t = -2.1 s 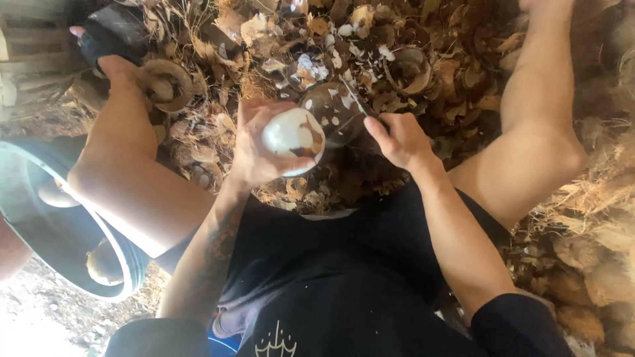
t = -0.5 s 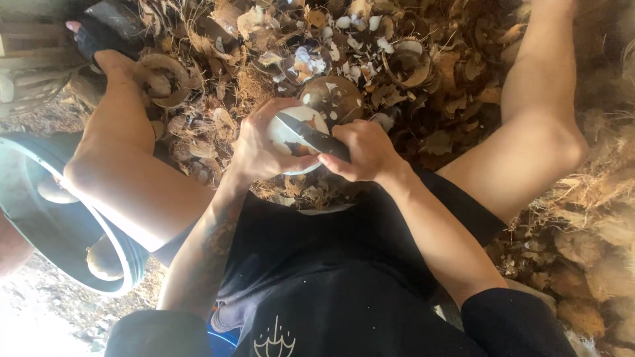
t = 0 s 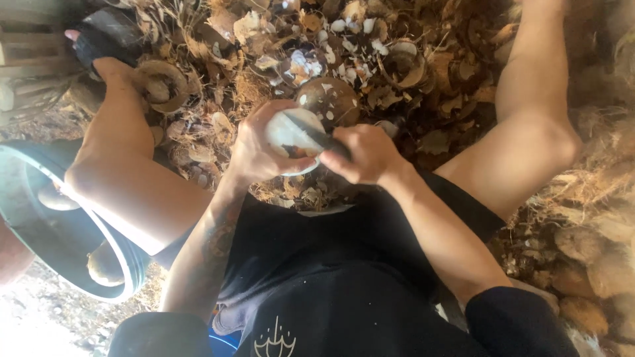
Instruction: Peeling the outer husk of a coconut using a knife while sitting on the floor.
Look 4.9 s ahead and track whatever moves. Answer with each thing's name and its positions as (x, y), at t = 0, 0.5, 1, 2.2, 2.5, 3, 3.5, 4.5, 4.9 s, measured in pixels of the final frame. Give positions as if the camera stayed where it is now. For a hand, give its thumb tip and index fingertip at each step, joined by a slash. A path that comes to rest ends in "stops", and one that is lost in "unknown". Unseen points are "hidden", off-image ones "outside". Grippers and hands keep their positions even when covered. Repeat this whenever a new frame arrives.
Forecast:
white peeled coconut: (295, 141) (295, 141) (278, 126) (287, 120) (287, 125) (275, 122) (289, 129) (292, 132) (296, 137)
dark-bladed knife: (317, 136) (324, 131) (336, 117) (311, 140) (339, 108) (312, 139) (306, 148) (325, 140) (315, 134)
left hand: (314, 159)/(298, 106) (311, 161)/(296, 107) (279, 126)/(260, 91) (306, 144)/(276, 92) (312, 147)/(285, 95) (302, 143)/(267, 90) (309, 150)/(286, 98) (310, 147)/(289, 102) (313, 154)/(296, 107)
right hand: (322, 153)/(340, 161) (329, 151)/(343, 161) (337, 133)/(359, 150) (310, 163)/(333, 150) (333, 126)/(349, 136) (313, 163)/(331, 159) (309, 171)/(329, 161) (325, 161)/(347, 157) (316, 157)/(340, 154)

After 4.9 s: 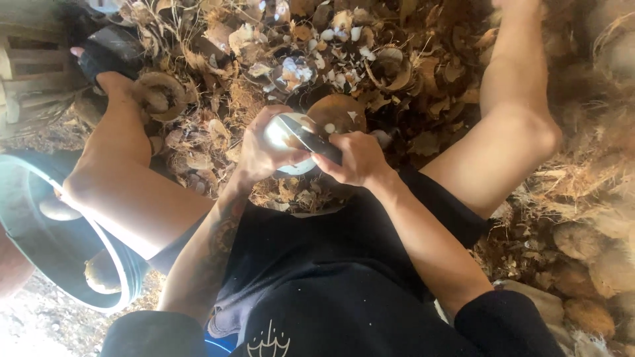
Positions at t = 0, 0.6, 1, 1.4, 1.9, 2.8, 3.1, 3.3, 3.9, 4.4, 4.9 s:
white peeled coconut: (292, 142) (288, 133) (291, 128) (287, 130) (298, 131) (297, 133) (295, 139) (296, 138) (303, 139) (301, 136) (293, 131)
dark-bladed knife: (311, 139) (320, 85) (299, 145) (325, 130) (300, 142) (316, 140) (331, 126) (337, 122) (339, 124) (333, 132) (306, 143)
left hand: (308, 156)/(292, 114) (292, 144)/(288, 100) (309, 145)/(283, 95) (311, 146)/(285, 98) (322, 152)/(292, 102) (322, 155)/(286, 101) (318, 159)/(285, 105) (319, 160)/(284, 107) (330, 161)/(286, 110) (328, 157)/(283, 106) (318, 150)/(280, 103)
right hand: (312, 160)/(335, 157) (326, 116)/(333, 135) (307, 168)/(313, 159) (318, 146)/(337, 150) (302, 164)/(329, 158) (315, 162)/(336, 152) (335, 143)/(353, 152) (339, 139)/(356, 153) (342, 140)/(364, 153) (337, 150)/(351, 159) (304, 166)/(325, 151)

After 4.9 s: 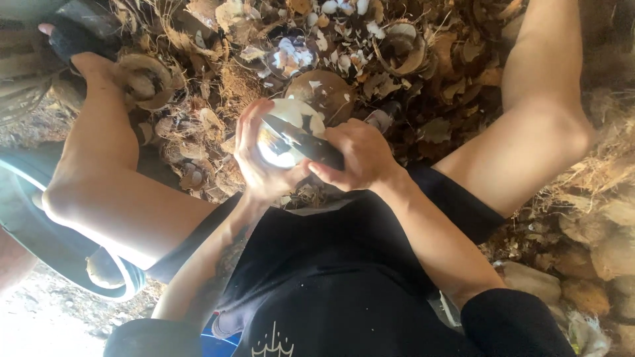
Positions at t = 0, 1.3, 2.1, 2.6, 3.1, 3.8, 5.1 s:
dark-bladed knife: (305, 143) (313, 137) (326, 130) (309, 143) (327, 132) (325, 120) (318, 142)
left hand: (319, 157)/(273, 100) (320, 157)/(276, 103) (322, 160)/(278, 105) (322, 160)/(278, 105) (320, 162)/(277, 106) (331, 172)/(289, 93) (322, 151)/(286, 105)
right hand: (303, 172)/(326, 150) (313, 165)/(335, 160) (326, 155)/(341, 153) (311, 168)/(335, 159) (328, 157)/(341, 155) (328, 144)/(345, 154) (316, 170)/(342, 159)

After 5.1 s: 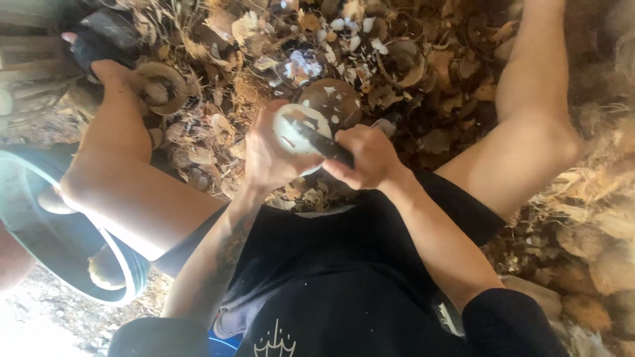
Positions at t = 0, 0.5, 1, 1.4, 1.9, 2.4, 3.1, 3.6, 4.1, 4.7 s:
white peeled coconut: (301, 136) (308, 141) (308, 137) (309, 134) (324, 126) (317, 118) (294, 143) (289, 154) (286, 169) (284, 161)
dark-bladed knife: (320, 142) (343, 113) (324, 142) (329, 141) (352, 115) (417, 56) (301, 148) (306, 166) (318, 140) (304, 163)
brown unpeeled coconut: (331, 105) (331, 105) (331, 105) (331, 105) (360, 63) (381, 32) stops
left hand: (325, 149)/(291, 105) (330, 160)/(301, 110) (330, 158)/(304, 102) (331, 156)/(302, 102) (327, 150)/(305, 103) (311, 111)/(299, 91) (269, 147)/(287, 110) (265, 158)/(278, 125) (263, 163)/(284, 139) (257, 147)/(273, 127)
right hand: (319, 168)/(343, 159) (348, 131)/(372, 141) (328, 163)/(350, 152) (331, 169)/(351, 161) (350, 135)/(364, 148) (417, 78)/(396, 116) (305, 171)/(330, 153) (309, 188)/(328, 162) (323, 163)/(340, 158) (307, 182)/(329, 167)

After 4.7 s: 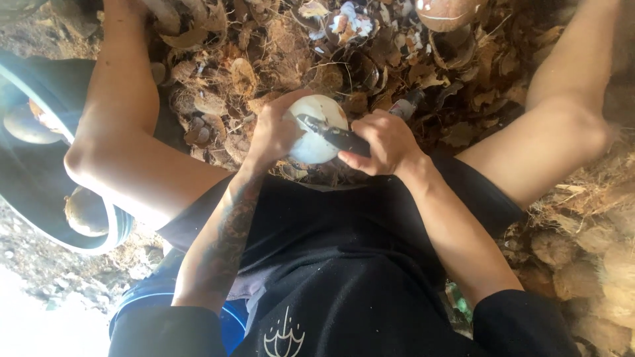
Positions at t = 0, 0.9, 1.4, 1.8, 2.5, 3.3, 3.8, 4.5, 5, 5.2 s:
white peeled coconut: (316, 129) (314, 133) (318, 121) (316, 130) (315, 136) (308, 123) (305, 124) (318, 118) (316, 110) (317, 111)
dark-bladed knife: (334, 135) (341, 128) (345, 121) (360, 104) (348, 120) (336, 137) (347, 107) (352, 121) (341, 115) (343, 113)
left hand: (290, 107)/(311, 88) (291, 105)/(318, 93) (307, 103)/(323, 78) (315, 107)/(323, 87) (307, 108)/(323, 105) (292, 106)/(306, 97) (300, 113)/(305, 105) (305, 123)/(305, 74) (308, 100)/(308, 79) (305, 114)/(309, 80)
right hand: (336, 157)/(358, 145) (342, 146)/(361, 149) (344, 137)/(359, 144) (356, 127)/(371, 135) (342, 141)/(361, 132) (339, 159)/(355, 146) (346, 135)/(362, 131) (344, 145)/(358, 132) stops

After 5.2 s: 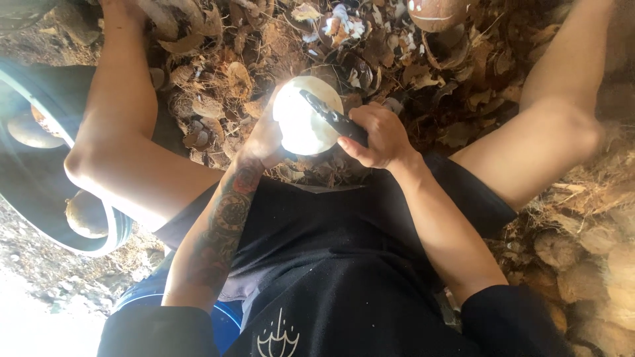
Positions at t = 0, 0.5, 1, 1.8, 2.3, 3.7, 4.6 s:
white peeled coconut: (308, 115) (295, 113) (298, 122) (292, 114) (294, 126) (286, 103) (267, 88)
dark-bladed knife: (333, 117) (339, 121) (355, 83) (330, 111) (351, 75) (340, 64) (365, 73)
left hand: (296, 118)/(300, 85) (298, 122)/(290, 74) (289, 125)/(296, 86) (268, 120)/(282, 73) (295, 134)/(288, 78) (276, 109)/(273, 81) (249, 85)/(258, 81)
right hand: (333, 145)/(354, 134) (323, 141)/(344, 134) (352, 101)/(371, 118) (321, 125)/(341, 135) (343, 90)/(368, 110) (353, 81)/(348, 80) (381, 112)/(390, 100)

